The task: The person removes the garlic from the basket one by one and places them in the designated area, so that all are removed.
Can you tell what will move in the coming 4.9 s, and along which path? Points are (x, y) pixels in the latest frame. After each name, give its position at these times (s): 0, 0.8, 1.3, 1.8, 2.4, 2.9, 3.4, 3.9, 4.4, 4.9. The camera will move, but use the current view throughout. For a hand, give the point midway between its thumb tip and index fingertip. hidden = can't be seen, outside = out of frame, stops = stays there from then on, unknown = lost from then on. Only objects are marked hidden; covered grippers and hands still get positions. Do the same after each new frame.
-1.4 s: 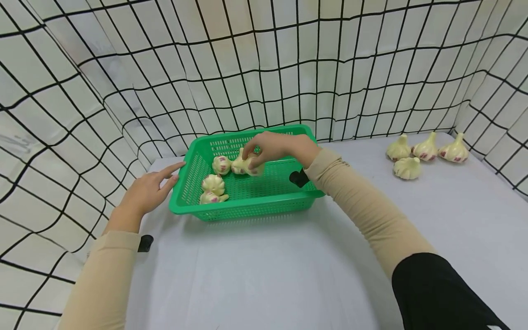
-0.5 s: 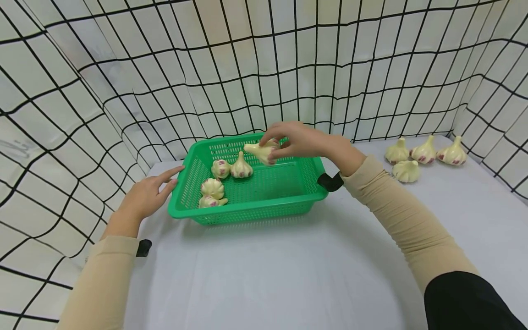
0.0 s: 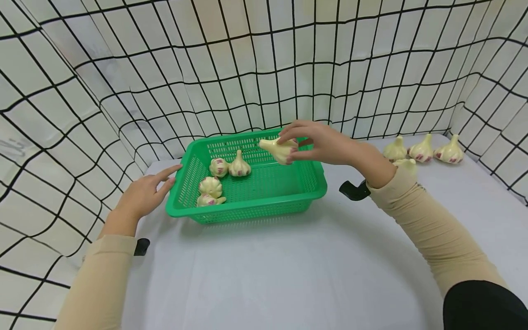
garlic bulb: (281, 150) (322, 153) (349, 153) (377, 153) (402, 150) (420, 151) (428, 153) (435, 160) (435, 166) (434, 168)
right hand: (273, 155) (317, 158) (343, 158) (370, 158) (395, 156) (410, 153) (418, 152) (423, 159) (420, 163) (421, 166)

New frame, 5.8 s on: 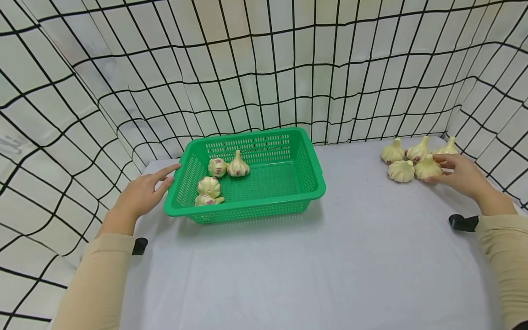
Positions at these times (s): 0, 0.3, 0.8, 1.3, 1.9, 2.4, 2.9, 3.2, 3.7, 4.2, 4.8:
right hand: (416, 168) (416, 167) (423, 159) (405, 146) (362, 137) (320, 145) (276, 158) (252, 162) (219, 176) (201, 189) (197, 197)

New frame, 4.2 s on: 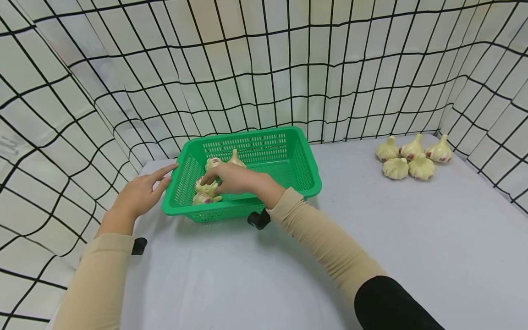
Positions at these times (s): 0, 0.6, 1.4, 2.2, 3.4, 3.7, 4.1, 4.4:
garlic bulb: (203, 199) (203, 199) (201, 198) (202, 198) (216, 183) (224, 177) (238, 170) (254, 167)
right hand: (199, 188) (194, 197) (192, 197) (192, 196) (207, 185) (214, 179) (230, 171) (243, 169)

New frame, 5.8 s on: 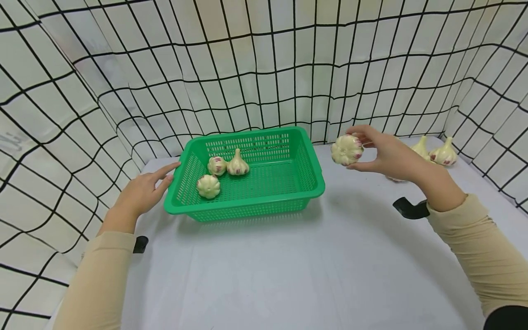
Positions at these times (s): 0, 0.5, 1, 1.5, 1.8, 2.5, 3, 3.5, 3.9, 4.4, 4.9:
garlic bulb: (346, 150) (379, 153) (412, 151) (444, 154) (459, 161) (462, 170) (456, 174) (450, 172) stops
right hand: (336, 152) (369, 154) (398, 151) (430, 152) (445, 157) (449, 168) (443, 171) (440, 167) (440, 166) (441, 156) (416, 142)

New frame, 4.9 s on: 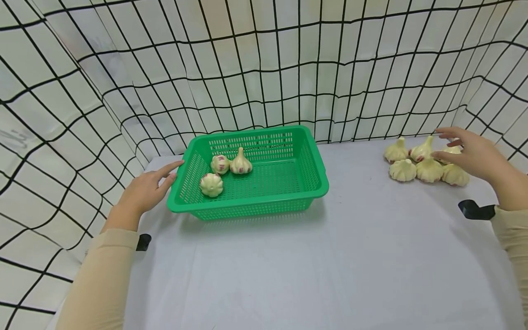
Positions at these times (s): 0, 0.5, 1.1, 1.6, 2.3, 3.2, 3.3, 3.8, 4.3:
garlic bulb: (241, 164) (241, 164) (241, 164) (241, 164) (241, 164) (241, 167) (241, 168) (238, 175) (239, 175)
right hand: (422, 142) (373, 130) (325, 114) (287, 109) (239, 129) (230, 162) (232, 164) (228, 174) (229, 174)

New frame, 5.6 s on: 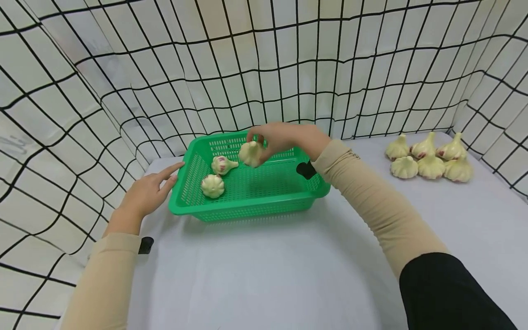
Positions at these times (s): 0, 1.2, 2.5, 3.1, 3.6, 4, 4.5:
garlic bulb: (252, 153) (325, 148) (407, 185) (415, 187) stops
right hand: (244, 155) (317, 151) (397, 184) (404, 185) (404, 182) (407, 182) (410, 182)

